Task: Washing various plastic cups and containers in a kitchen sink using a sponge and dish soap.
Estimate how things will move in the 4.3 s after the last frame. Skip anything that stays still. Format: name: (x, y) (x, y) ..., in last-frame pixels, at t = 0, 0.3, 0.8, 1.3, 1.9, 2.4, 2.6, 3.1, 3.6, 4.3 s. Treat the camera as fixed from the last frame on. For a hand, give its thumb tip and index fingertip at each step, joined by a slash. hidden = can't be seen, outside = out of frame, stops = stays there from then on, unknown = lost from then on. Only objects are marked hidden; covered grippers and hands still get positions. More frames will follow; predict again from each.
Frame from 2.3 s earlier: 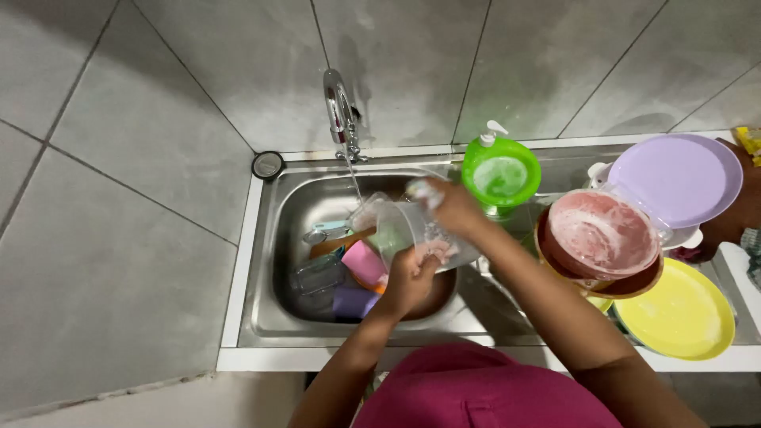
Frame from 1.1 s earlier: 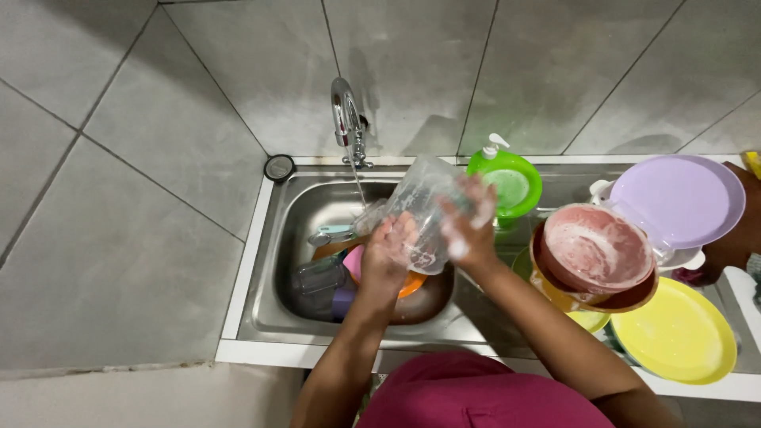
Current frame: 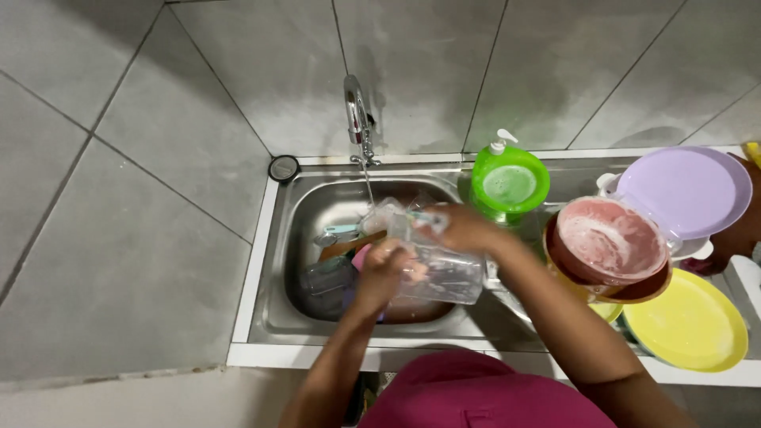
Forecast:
clear round plastic container: (438, 262) (428, 254) (396, 222) (390, 217) (393, 212) (407, 217) (409, 207) (438, 232) (426, 231) (420, 206)
yellow and blue sponge: (423, 220) (405, 201) (429, 186) (432, 185) (429, 205) (441, 202) (403, 229) (463, 212) (394, 235) (443, 226)
left hand: (405, 250)/(413, 253) (424, 264)/(429, 264) (372, 228)/(377, 228) (356, 221)/(356, 223) (366, 220)/(369, 212) (365, 222)/(370, 224) (363, 220)/(370, 222) (380, 217)/(383, 225) (383, 216)/(390, 215) (369, 207)/(373, 213)
right hand: (418, 236)/(417, 222) (404, 209)/(403, 196) (430, 195)/(430, 178) (439, 195)/(431, 177) (424, 202)/(428, 184) (424, 211)/(426, 181) (400, 243)/(400, 214) (458, 195)/(444, 192) (403, 245)/(397, 216) (425, 234)/(431, 210)

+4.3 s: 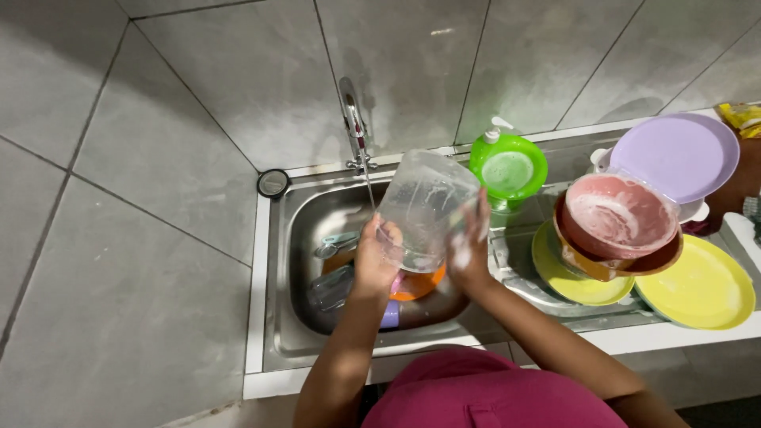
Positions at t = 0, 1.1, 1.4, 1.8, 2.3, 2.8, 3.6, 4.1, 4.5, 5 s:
clear round plastic container: (426, 209) (433, 230) (432, 239) (433, 206) (435, 213) (440, 202) (440, 198) (448, 182) (415, 194) (395, 225)
yellow and blue sponge: (459, 228) (460, 199) (453, 205) (417, 235) (415, 218) (423, 177) (440, 182) (448, 188) (438, 219) (443, 221)
left hand: (373, 216)/(378, 222) (436, 250)/(422, 222) (396, 244)/(387, 211) (403, 233)/(387, 193) (403, 236)/(394, 197) (414, 237)/(408, 192) (421, 243)/(391, 199) (453, 262)/(425, 218) (405, 215)/(445, 212) (381, 223)/(401, 218)
right hand: (439, 238)/(446, 214) (452, 202)/(455, 191) (454, 211)/(450, 191) (421, 250)/(417, 216) (406, 235)/(401, 222) (422, 186)/(420, 181) (462, 195)/(448, 186) (455, 192)/(450, 185) (427, 224)/(432, 213) (445, 217)/(432, 219)

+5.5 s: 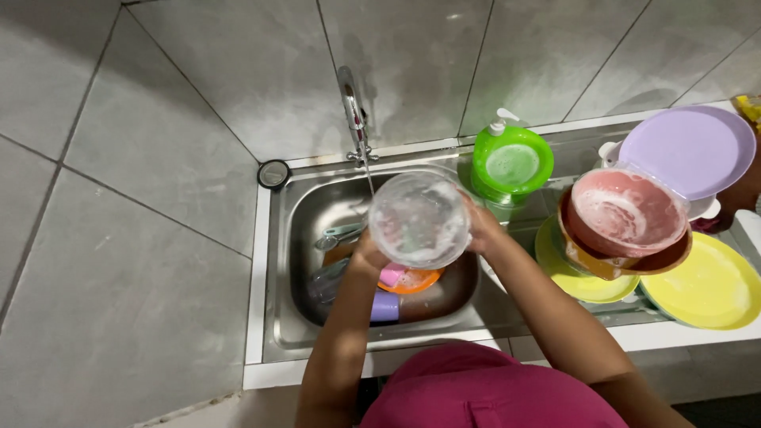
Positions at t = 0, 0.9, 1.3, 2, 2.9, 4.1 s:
clear round plastic container: (420, 220) (415, 216) (430, 221) (475, 201) (676, 164) (713, 257)
yellow and blue sponge: (452, 212) (437, 206) (410, 219) (452, 245) outside (749, 218)
left hand: (384, 215)/(396, 213) (415, 229)/(418, 223) (402, 217)/(405, 214) (440, 205)/(447, 208) (706, 222)/(714, 219) (501, 223)/(495, 209)
right hand: (455, 191)/(441, 194) (434, 207)/(431, 188) (412, 234)/(412, 211) (459, 253)/(454, 232) outside (722, 216)/(757, 182)

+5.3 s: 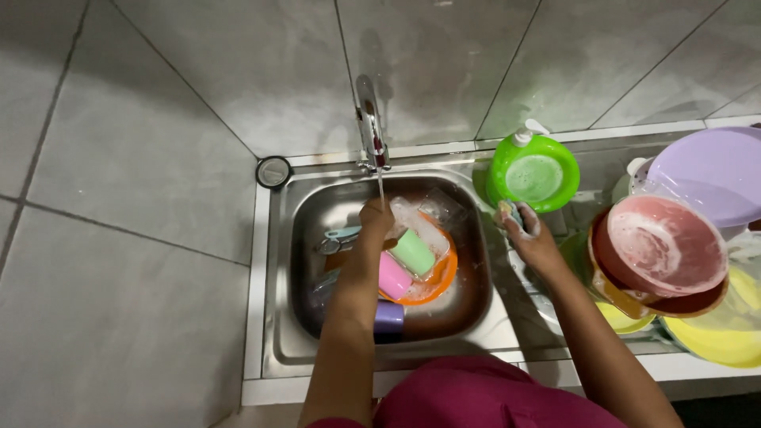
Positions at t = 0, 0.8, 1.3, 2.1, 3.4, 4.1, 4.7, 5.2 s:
yellow and blue sponge: (511, 215) (534, 184) (544, 166) (534, 173) (392, 256) (343, 279) (399, 219) (405, 271)
clear rectangular plastic container: (416, 226) (428, 229) (428, 225) (435, 215) (398, 242) (359, 249) (393, 232) (400, 232)
left hand: (389, 206)/(387, 210) (404, 227)/(414, 198) (410, 212)/(427, 189) (412, 224)/(403, 191) (361, 253)/(365, 238) (309, 282)/(312, 263) (363, 261)/(355, 239) (352, 261)/(352, 235)
right hand: (507, 219)/(518, 205) (523, 185)/(536, 173) (535, 173)/(555, 152) (527, 180)/(536, 164) (401, 219)/(400, 202) (388, 151)/(397, 147) (398, 230)/(398, 206) (405, 275)/(392, 255)

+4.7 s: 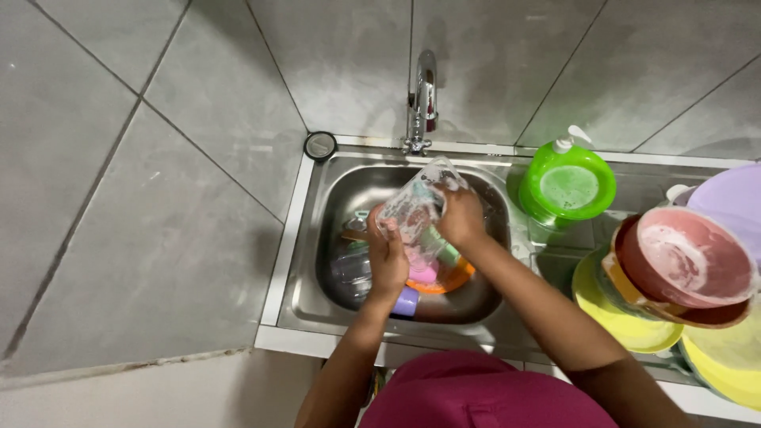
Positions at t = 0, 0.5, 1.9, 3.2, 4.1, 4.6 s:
yellow and blue sponge: (428, 197) (425, 244) (433, 192) (440, 240) (439, 226) (430, 198)
clear rectangular plastic container: (419, 212) (427, 211) (438, 216) (452, 261) (436, 233) (422, 218)
left hand: (391, 222)/(386, 205) (382, 217)/(385, 198) (399, 232)/(398, 218) (433, 262)/(436, 252) (411, 231)/(415, 217) (417, 230)/(422, 223)
right hand: (425, 208)/(429, 185) (424, 248)/(416, 227) (420, 193)/(431, 173) (447, 264)/(433, 239) (436, 231)/(445, 211) (433, 212)/(432, 189)

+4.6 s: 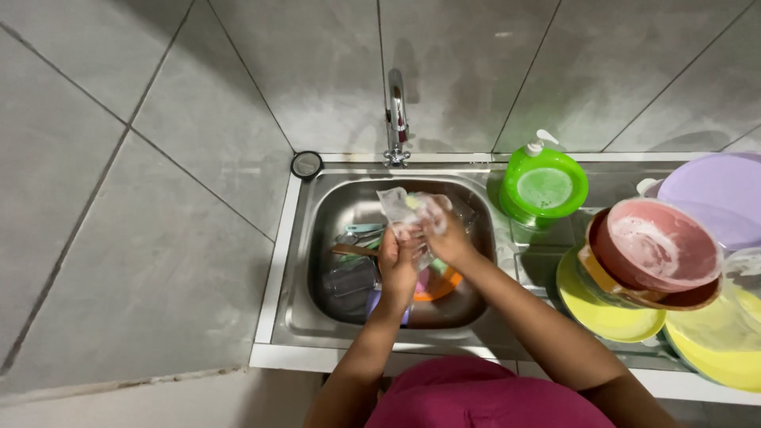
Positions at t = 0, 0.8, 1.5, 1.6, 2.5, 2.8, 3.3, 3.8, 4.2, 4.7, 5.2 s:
yellow and blue sponge: (419, 204) (401, 247) (423, 224) (409, 239) (469, 194) (463, 197) (452, 208) (441, 220) (468, 187) (448, 182) (427, 244)
clear rectangular plastic container: (413, 224) (421, 228) (412, 232) (418, 226) (425, 236) (420, 236) (432, 226) (428, 222) (451, 236) (445, 233) (431, 216)
left hand: (408, 235)/(413, 228) (381, 226)/(395, 222) (380, 228)/(390, 229) (374, 227)/(389, 231) (370, 219)/(391, 222) (358, 219)/(382, 222) (379, 221)/(397, 224) (414, 238)/(391, 201) (431, 259)/(417, 199) (422, 259)/(405, 202) (407, 246)/(390, 193)
right hand: (423, 217)/(420, 195) (409, 261)/(399, 240) (424, 237)/(433, 219) (413, 253)/(412, 226) (473, 197)/(470, 196) (472, 202)/(460, 202) (457, 212)/(467, 200) (450, 237)/(440, 219) (451, 212)/(453, 187) (448, 201)/(439, 176) (422, 263)/(410, 234)

